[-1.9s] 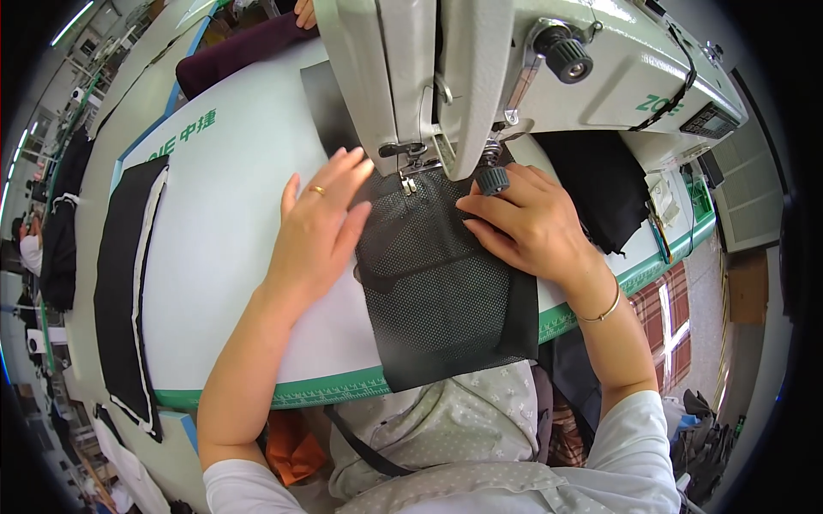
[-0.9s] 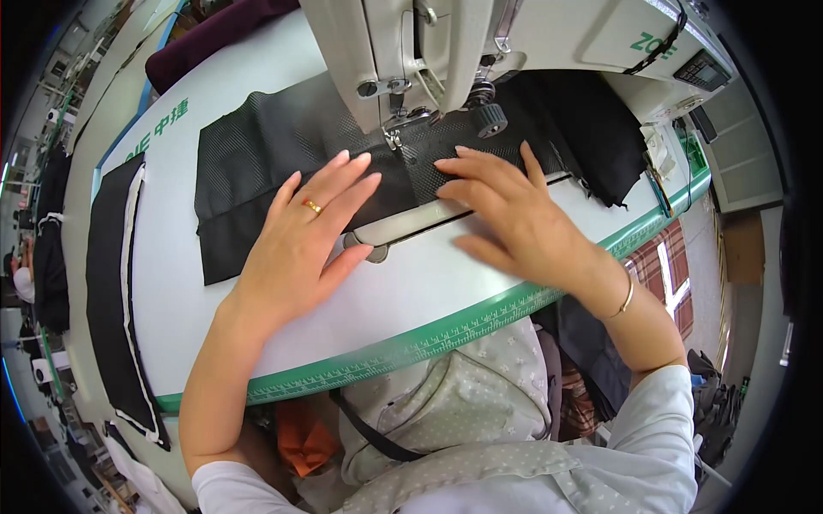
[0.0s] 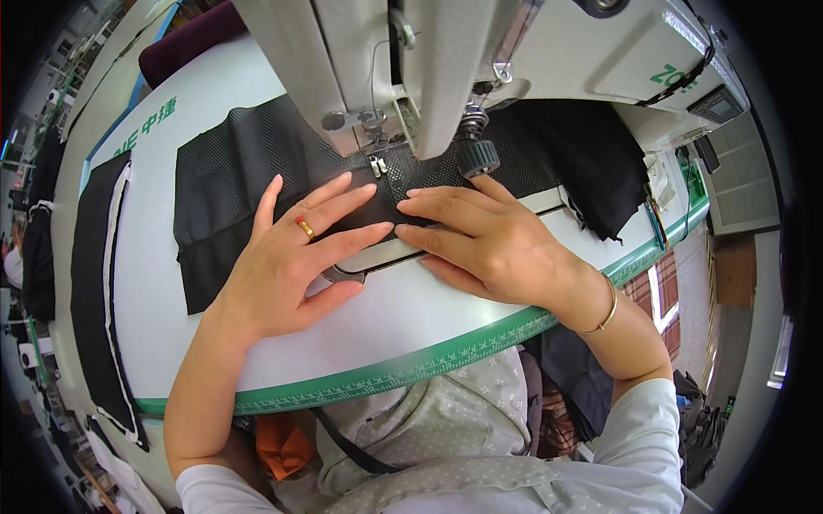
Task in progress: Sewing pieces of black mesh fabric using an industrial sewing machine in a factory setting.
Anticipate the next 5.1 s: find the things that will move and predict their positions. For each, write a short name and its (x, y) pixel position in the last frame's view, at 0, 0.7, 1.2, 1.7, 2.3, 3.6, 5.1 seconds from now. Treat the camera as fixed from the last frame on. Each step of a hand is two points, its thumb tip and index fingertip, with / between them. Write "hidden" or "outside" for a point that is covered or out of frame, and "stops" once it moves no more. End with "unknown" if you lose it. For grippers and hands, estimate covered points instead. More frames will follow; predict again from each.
black mesh fabric panel: (366, 186) (322, 133) (316, 125) (300, 217) (309, 209) (293, 186) (304, 211)
left hand: (346, 285)/(379, 228) (336, 225)/(363, 188) (301, 178)/(318, 143) (356, 386)/(357, 316) (388, 314)/(386, 236) (399, 287)/(380, 196) (367, 340)/(369, 256)
right hand: (432, 259)/(412, 234) (427, 207)/(402, 184) (437, 184)/(431, 170) (422, 219)/(418, 204) (418, 254)/(402, 222) (416, 220)/(402, 178) (415, 240)/(415, 223)

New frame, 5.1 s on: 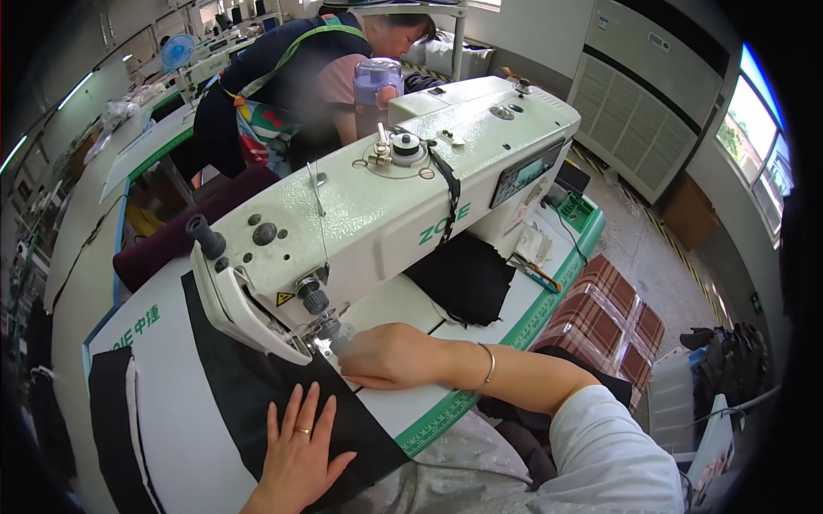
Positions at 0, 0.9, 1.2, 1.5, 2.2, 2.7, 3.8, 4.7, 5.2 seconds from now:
black mesh fabric panel: (276, 383) (259, 381) (271, 383) (268, 374) (259, 362) (274, 366) (270, 363) (263, 355) (259, 348)
left hand: (350, 456)/(329, 400) (351, 455)/(343, 401) (332, 433)/(322, 393) (323, 401)/(316, 381) (309, 373)/(310, 370) (320, 388)/(312, 372) (352, 419)/(325, 366) (326, 400)/(321, 361) (348, 420)/(325, 369)
right hand: (352, 381)/(348, 371) (357, 371)/(364, 365) (347, 374)/(347, 364) (344, 373)/(351, 365) (348, 348)/(352, 344) (358, 372)/(342, 366) (350, 365)/(337, 353) (361, 377)/(346, 371) (357, 372)/(343, 366)

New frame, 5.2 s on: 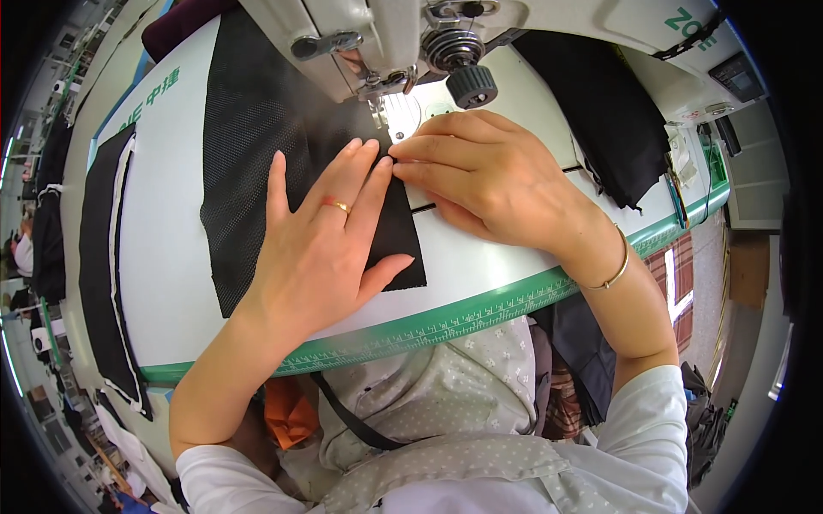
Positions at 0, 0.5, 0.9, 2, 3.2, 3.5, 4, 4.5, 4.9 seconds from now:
black mesh fabric panel: (293, 109) (286, 106) (284, 102) (282, 113) (271, 99) (268, 99) (263, 100) (269, 100) (270, 96)
left hand: (386, 253)/(385, 165) (380, 224)/(377, 137) (381, 219)/(387, 150) (373, 206)/(387, 177) (385, 221)/(385, 184) (382, 217)/(384, 188) (370, 188)/(369, 159) (350, 215)/(382, 174) (352, 220)/(385, 173)
right hand: (432, 187)/(416, 169) (428, 173)/(413, 152) (434, 187)/(418, 170) (447, 248)/(440, 231) (437, 176)/(424, 159) (435, 191)/(422, 177) (422, 196)/(414, 189) (429, 208)/(424, 201) (425, 200)/(435, 195)

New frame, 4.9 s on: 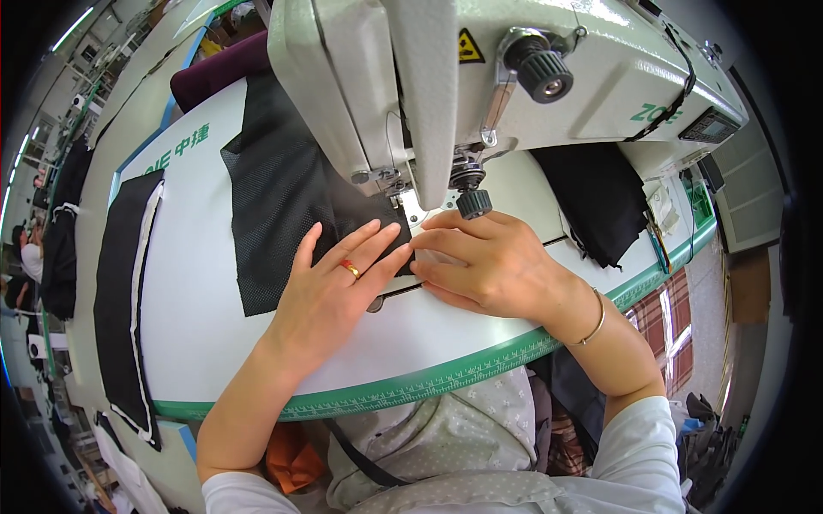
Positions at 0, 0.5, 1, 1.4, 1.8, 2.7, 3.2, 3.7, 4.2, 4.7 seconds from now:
black mesh fabric panel: (302, 173) (301, 164) (298, 150) (297, 152) (297, 151) (297, 131) (274, 146) (263, 319) (464, 468) (646, 375)
left hand: (370, 286)/(400, 247) (366, 279)/(402, 236) (354, 258)/(391, 214) (366, 261)/(396, 229) (367, 261)/(395, 226) (352, 242)/(372, 202) (322, 242)/(321, 199) (363, 442)/(365, 435) (450, 435)/(456, 418) (586, 351)/(602, 346)
right hand: (434, 271)/(442, 267) (436, 271)/(427, 259) (436, 259)/(422, 236) (440, 257)/(421, 234) (438, 254)/(422, 233) (441, 248)/(434, 228) (438, 226)/(461, 229) (374, 419)/(359, 407) (574, 478)/(573, 465) (694, 421)/(700, 410)

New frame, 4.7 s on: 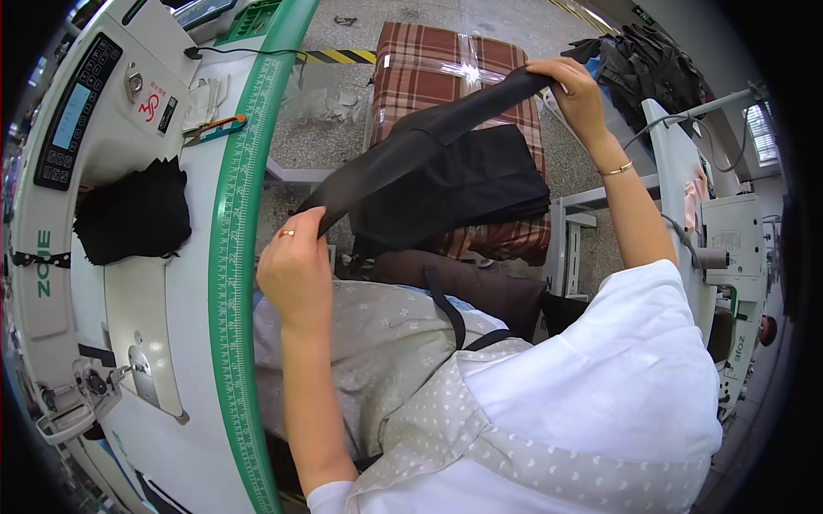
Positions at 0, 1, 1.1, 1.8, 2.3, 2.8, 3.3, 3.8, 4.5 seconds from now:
black mesh fabric panel: (411, 141) (441, 175) stops
drink bottle with purple lid: (16, 200) (16, 200) (16, 200) (16, 200) (25, 205) (29, 300) (38, 324) (30, 339) (118, 458)
left hand: (318, 230)/(318, 211) (303, 471)/(285, 442) (263, 482)/(249, 467) (88, 345)/(74, 330) (79, 168)/(51, 161) (68, 280)/(47, 277) (33, 338)/(36, 329) (29, 338)/(33, 332) (114, 485)/(103, 474)
right hand: (547, 77)/(532, 64) (273, 334)/(259, 355) (242, 361)/(228, 380) (243, 378)/(223, 389) (241, 388)/(234, 381) (246, 384)/(233, 385) (223, 387)/(217, 384) (219, 390)/(217, 384) (219, 397)/(209, 399)

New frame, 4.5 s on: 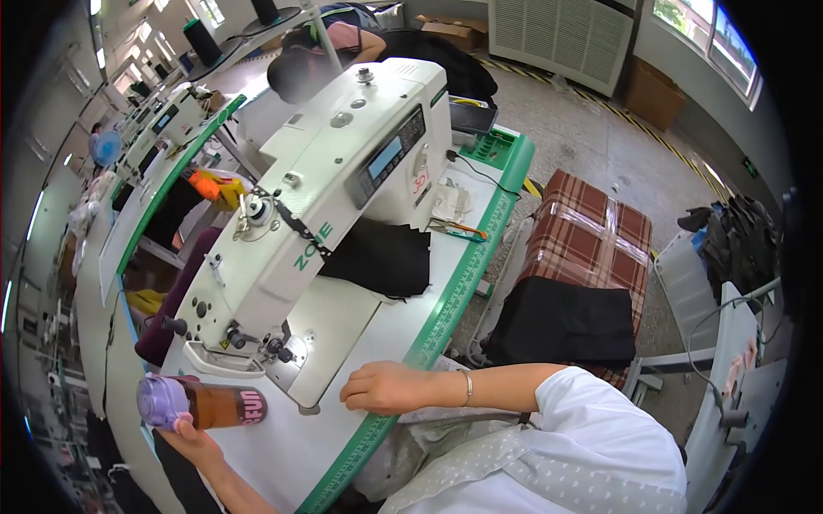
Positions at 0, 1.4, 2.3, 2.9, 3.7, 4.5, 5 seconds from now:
drink bottle with purple lid: (206, 405) (248, 478) outside hidden hidden hidden (377, 508)
left hand: (174, 419)/(154, 398) (269, 469)/(200, 469) (238, 478)/outside unknown
right hand: (360, 411)/(353, 409) outside (391, 407)/(392, 404) (379, 349)/(382, 344) (373, 343)/(377, 337) (377, 349)/(381, 346) (376, 359)/(382, 356)

